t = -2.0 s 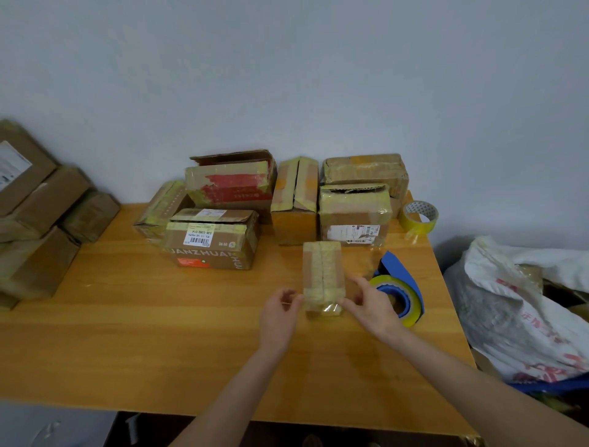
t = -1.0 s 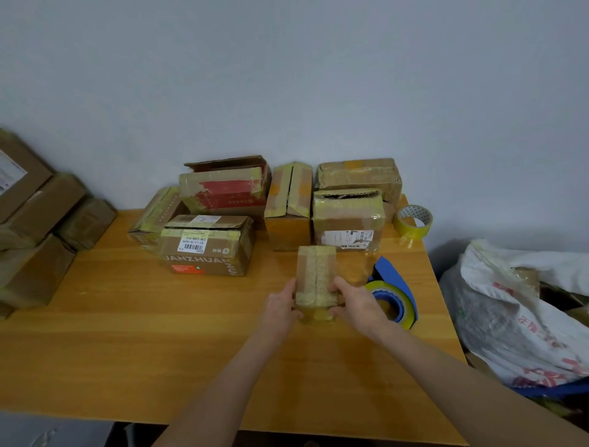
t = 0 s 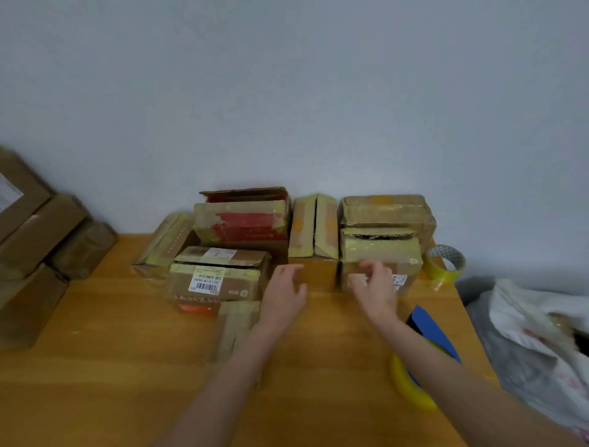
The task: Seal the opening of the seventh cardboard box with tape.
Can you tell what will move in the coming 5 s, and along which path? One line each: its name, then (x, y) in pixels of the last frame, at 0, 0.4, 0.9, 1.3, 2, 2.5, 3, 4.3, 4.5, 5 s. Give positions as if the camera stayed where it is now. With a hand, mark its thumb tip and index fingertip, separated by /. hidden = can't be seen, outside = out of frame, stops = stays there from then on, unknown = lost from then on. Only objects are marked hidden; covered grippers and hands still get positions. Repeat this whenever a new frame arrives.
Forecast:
cardboard box with torn white label: (380, 258) (383, 256) (367, 283) (344, 347) (359, 355) (365, 357) (370, 360) (385, 380) stops
blue tape dispenser with yellow roll: (426, 358) (426, 358) (426, 358) (426, 358) (426, 358) (426, 358) (434, 359) (408, 328) (408, 330) (414, 332)
left hand: (305, 280)/(302, 260) (369, 254)/(352, 234) (343, 287)/(315, 269) (315, 347)/(292, 321) (345, 357)/(327, 316) (352, 364)/(327, 318) (358, 370)/(328, 316) (335, 305)/(346, 334) (345, 315)/(344, 323) (294, 322)/(296, 336)
right hand: (348, 274)/(359, 264) (401, 260)/(417, 253) (396, 272)/(408, 267) (376, 346)/(393, 335) (388, 347)/(389, 315) (413, 324)/(410, 317) (440, 364)/(459, 367) (423, 350)/(400, 300) (422, 352)/(400, 299) (421, 346)/(404, 296)

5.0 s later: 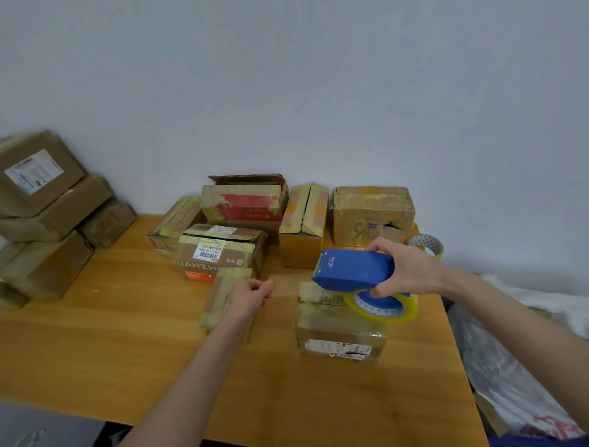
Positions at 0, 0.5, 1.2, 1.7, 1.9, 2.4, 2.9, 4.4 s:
cardboard box with torn white label: (341, 323) (341, 323) (344, 323) (345, 322) (345, 322) (334, 318) (333, 312) (327, 311)
blue tape dispenser with yellow roll: (365, 284) (367, 283) (366, 283) (380, 285) (386, 286) (372, 280) (399, 292) (419, 311)
left hand: (274, 281)/(275, 293) (289, 299)/(288, 310) (334, 333)/(317, 285) (323, 324)/(318, 282) (329, 324)/(318, 283) (326, 326)/(312, 280) (333, 305)/(322, 275) (350, 315)/(344, 285)
right hand: (370, 295)/(363, 258) (366, 295)/(364, 260) (350, 298)/(353, 261) (361, 296)/(363, 261) (365, 294)/(370, 264) (344, 291)/(349, 256) (379, 306)/(382, 275) (404, 330)/(387, 287)

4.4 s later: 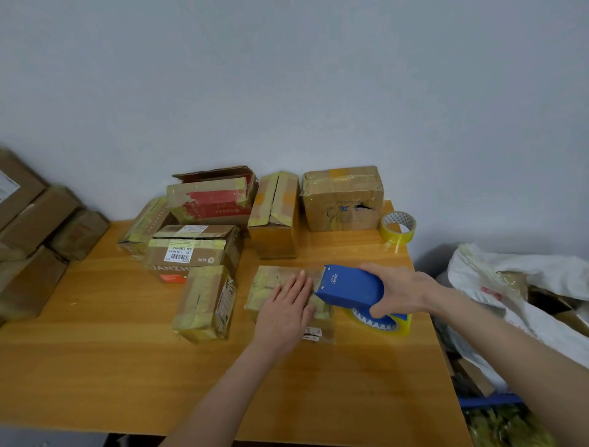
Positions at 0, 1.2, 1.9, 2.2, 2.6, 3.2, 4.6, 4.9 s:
cardboard box with torn white label: (288, 302) (296, 303) (296, 303) (295, 302) (287, 297) (292, 286) (295, 279) (297, 281)
blue tape dispenser with yellow roll: (363, 297) (382, 317) (383, 321) (388, 327) (384, 288) (359, 302) (365, 304) (365, 304)
left hand: (315, 303)/(311, 273) (329, 310)/(333, 278) (331, 311)/(335, 281) (328, 310)/(334, 281) (316, 318)/(324, 285) (285, 294)/(292, 274) (297, 310)/(292, 278) (303, 324)/(293, 276)
right hand: (369, 312)/(353, 271) (382, 343)/(374, 298) (383, 340)/(372, 310) (379, 336)/(373, 315) (370, 289)/(379, 269) (355, 294)/(366, 295) (299, 301)/(310, 280) (312, 300)/(317, 279)

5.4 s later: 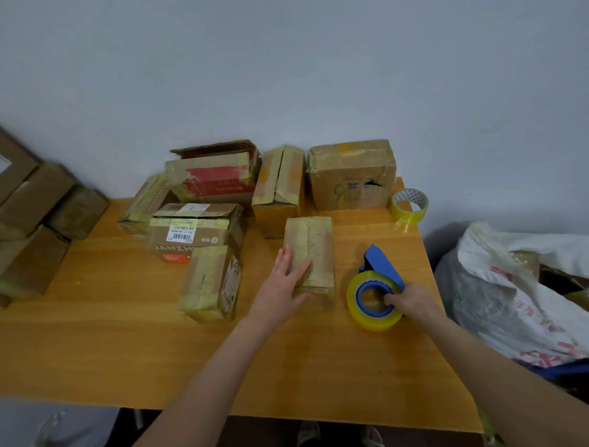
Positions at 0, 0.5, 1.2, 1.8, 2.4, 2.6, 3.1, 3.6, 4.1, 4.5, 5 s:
cardboard box with torn white label: (309, 260) (311, 265) (329, 275) (329, 275) (329, 275) (329, 275) (329, 275) (319, 265) stops
blue tape dispenser with yellow roll: (375, 290) (372, 289) (386, 248) (363, 290) (421, 306) (417, 301) (399, 300) (379, 296) (397, 302) (408, 310) (389, 305)
left hand: (311, 293)/(310, 253) (299, 300)/(309, 263) (319, 263)/(302, 237) (307, 261)/(311, 271) (282, 280)/(286, 292) (285, 280)/(288, 291) (297, 285)/(300, 292) (297, 279)/(286, 261) (328, 305)/(335, 266) (326, 314)/(331, 273) (329, 306)/(334, 267)
right hand: (384, 299)/(399, 302) (364, 278)/(377, 277) (407, 264)/(390, 230) (371, 305)/(352, 250) (430, 321)/(412, 267) (425, 317)/(408, 265) (410, 318)/(394, 269) (386, 313)/(373, 269) (397, 321)/(380, 263) (416, 326)/(392, 271) (387, 316)/(366, 269)

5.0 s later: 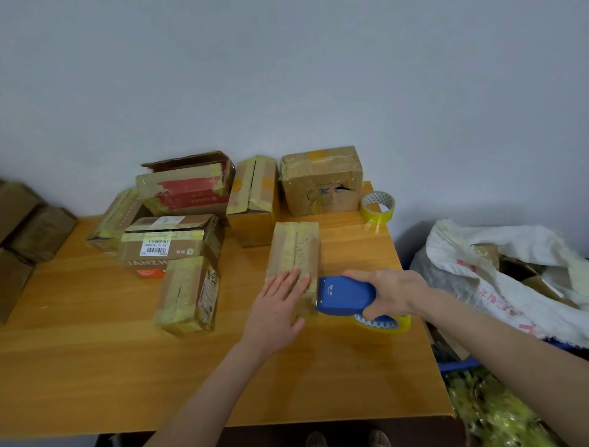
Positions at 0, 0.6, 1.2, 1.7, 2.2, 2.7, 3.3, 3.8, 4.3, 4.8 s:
cardboard box with torn white label: (294, 266) (294, 269) (292, 268) (291, 265) (290, 268) (291, 266) (290, 265) (290, 265) (290, 269) (284, 278)
left hand: (305, 307)/(308, 268) (313, 304)/(309, 262) (313, 311)/(307, 268) (292, 280)/(262, 260) (266, 289)/(256, 281) (280, 295)/(268, 286) (276, 298)/(266, 257) (283, 286)/(267, 261) (264, 257)/(254, 238) (255, 278)/(257, 250)
right hand: (360, 311)/(339, 268) (351, 289)/(355, 263) (358, 272)/(366, 270) (298, 279)/(321, 252) (313, 283)/(321, 260) (308, 289)/(307, 266) (303, 293)/(308, 272) (300, 292)/(308, 273) (288, 307)/(271, 296) (301, 274)/(319, 239)

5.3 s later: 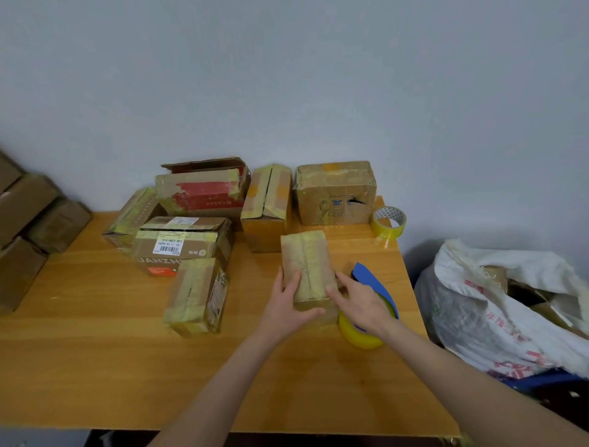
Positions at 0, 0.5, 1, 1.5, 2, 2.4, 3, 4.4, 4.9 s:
blue tape dispenser with yellow roll: (369, 307) (365, 306) (374, 292) (364, 256) (341, 278) (368, 281) (399, 295) (391, 311) (376, 314)
left hand: (324, 307)/(297, 265) (302, 308)/(299, 267) (301, 306)/(300, 266) (290, 235)/(308, 256) (294, 261)/(298, 266) (266, 276)/(266, 284) (266, 288)/(266, 296) (313, 318)/(324, 280) (313, 317)/(324, 278)
right hand: (322, 283)/(329, 269) (371, 311)/(383, 308) (367, 294)/(378, 281) (380, 272)/(368, 236) (348, 299)/(343, 251) (376, 298)/(362, 255) (408, 312)/(392, 271) (400, 329)/(378, 278) (375, 325)/(353, 281)

